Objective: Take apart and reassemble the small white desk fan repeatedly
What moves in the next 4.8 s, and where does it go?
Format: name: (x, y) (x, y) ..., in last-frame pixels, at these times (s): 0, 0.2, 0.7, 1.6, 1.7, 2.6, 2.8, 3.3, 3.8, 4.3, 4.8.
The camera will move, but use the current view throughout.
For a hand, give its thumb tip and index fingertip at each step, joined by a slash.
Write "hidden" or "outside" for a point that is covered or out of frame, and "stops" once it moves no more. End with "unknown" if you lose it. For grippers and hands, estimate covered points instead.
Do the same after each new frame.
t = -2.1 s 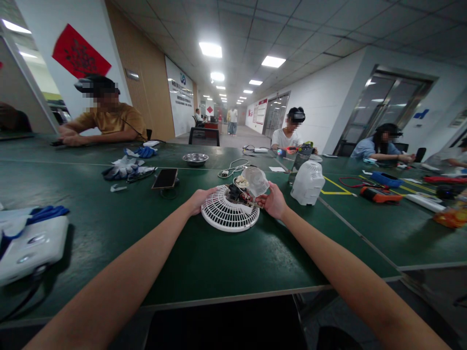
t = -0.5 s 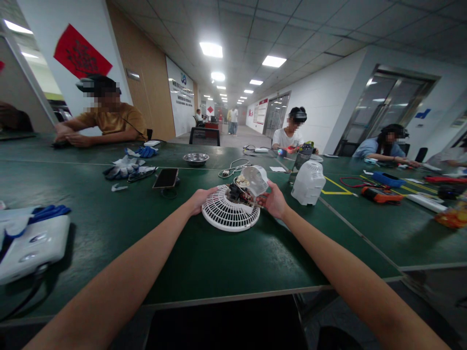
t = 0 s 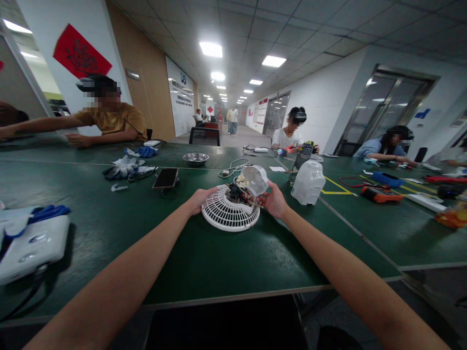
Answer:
small white motor cover: (255, 180) (255, 180) (254, 180) (255, 179) (255, 178) (238, 190) stops
left hand: (218, 189)/(220, 191) (218, 189)/(220, 191) (218, 189)/(220, 192) (219, 189)/(220, 191) (219, 188)/(220, 191) (233, 203)/(230, 188) (234, 202)/(230, 188) (234, 204)/(231, 191) (235, 205)/(231, 190) (234, 206)/(233, 189) (230, 201)/(230, 175)
right hand: (268, 182)/(261, 184) (268, 182)/(261, 184) (268, 182)/(261, 184) (266, 183)/(260, 185) (264, 184)/(260, 182) (247, 203)/(248, 180) (246, 203)/(248, 180) (246, 205)/(248, 182) (246, 205)/(247, 183) (243, 205)/(247, 184) (241, 206)/(248, 179)

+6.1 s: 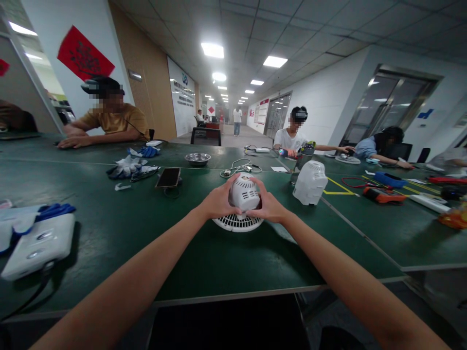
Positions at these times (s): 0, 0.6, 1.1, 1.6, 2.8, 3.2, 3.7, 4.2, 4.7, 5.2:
white fan grille with motor: (238, 216) (238, 206) (241, 190) (241, 193) (239, 194) stops
small white motor cover: (245, 193) (247, 187) (257, 193) (273, 182) (283, 191) hidden hidden hidden (273, 178) (265, 188)
large white plastic housing: (310, 183) (310, 183) (310, 183) (310, 183) (310, 164) (296, 173) (312, 177) (310, 179) (308, 182) (308, 182)
left hand: (242, 212)/(238, 173) (219, 183)/(222, 188) (228, 187)/(228, 187) (229, 191)/(225, 190) (226, 192)/(224, 191) stops
right hand: (248, 212)/(251, 178) (251, 205)/(259, 176) (262, 186)/(251, 190) (268, 189)/(274, 178) (299, 176)/(316, 174) (291, 181)/(306, 177) (309, 178)/(327, 174) unknown

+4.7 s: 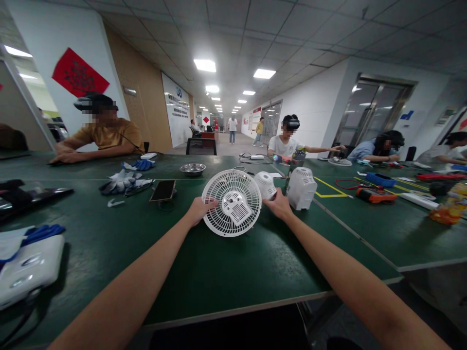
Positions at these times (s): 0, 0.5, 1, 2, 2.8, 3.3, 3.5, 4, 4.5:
white fan grille with motor: (231, 203) (231, 204) (230, 202) (228, 217) (227, 216) (227, 219) (226, 225) stops
small white motor cover: (266, 186) (259, 196) (255, 193) (255, 193) (253, 188) (239, 191) (239, 192) (236, 201) (236, 202)
left hand: (219, 201)/(218, 201) (219, 201)/(216, 200) (217, 197)/(215, 197) (216, 198)/(216, 201) (216, 197)/(215, 202) (215, 198)/(214, 200) (216, 193)/(219, 190) (231, 213)/(228, 201) (232, 214)/(227, 204)
right hand: (263, 199)/(272, 191) (257, 207)/(265, 194) (255, 195)/(248, 201) (247, 205)/(249, 190) (266, 189)/(258, 191) (247, 205)/(253, 182) (246, 207)/(253, 182) (245, 213)/(246, 186) (243, 212)/(245, 187)

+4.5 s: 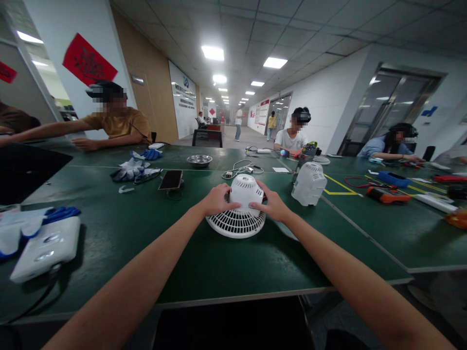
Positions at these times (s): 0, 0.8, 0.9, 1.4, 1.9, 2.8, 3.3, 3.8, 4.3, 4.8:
white fan grille with motor: (236, 217) (238, 214) (237, 215) (237, 216) (239, 213) (242, 191) (244, 196) stops
small white motor cover: (245, 193) (244, 193) (243, 192) (244, 194) (247, 190) (253, 192) (269, 192) (281, 191) stops
large white plastic housing: (309, 184) (309, 184) (309, 184) (309, 184) (309, 184) (309, 184) (309, 184) (309, 184) (309, 181) (308, 163)
left hand: (240, 205)/(235, 195) (236, 202)/(237, 179) (240, 211)/(237, 176) (242, 211)/(240, 175) (242, 202)/(237, 174) (227, 186)/(227, 187) (229, 189)/(227, 190) stops
right hand: (252, 204)/(254, 179) (250, 207)/(256, 178) (252, 208)/(254, 179) (254, 212)/(251, 181) (250, 204)/(256, 175) (261, 189)/(252, 192) unknown

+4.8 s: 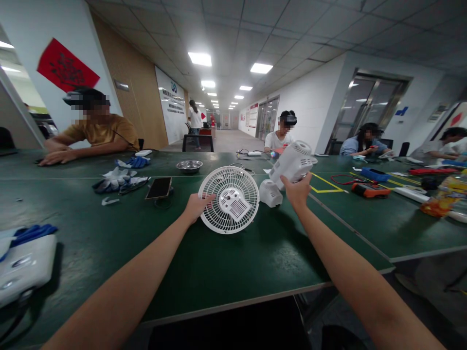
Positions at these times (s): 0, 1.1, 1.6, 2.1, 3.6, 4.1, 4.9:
white fan grille with motor: (229, 200) (228, 200) (229, 200) (229, 200) (229, 190) (226, 211) (228, 212)
small white motor cover: (271, 193) hidden hidden (268, 172) (255, 186) stops
large white plastic housing: (292, 164) (291, 178) (292, 178) (291, 182) stops
left hand: (216, 195)/(214, 197) (215, 196)/(214, 196) (215, 195)/(214, 196) (215, 196)/(214, 197) (203, 184)/(208, 191) (211, 191)/(210, 199) (214, 193)/(210, 201)
right hand: (282, 177)/(302, 171) (291, 179)/(307, 172) (293, 179)/(308, 169) (272, 186)/(284, 173) (248, 191)/(246, 188) (243, 209)/(245, 189) (264, 187)/(263, 186)

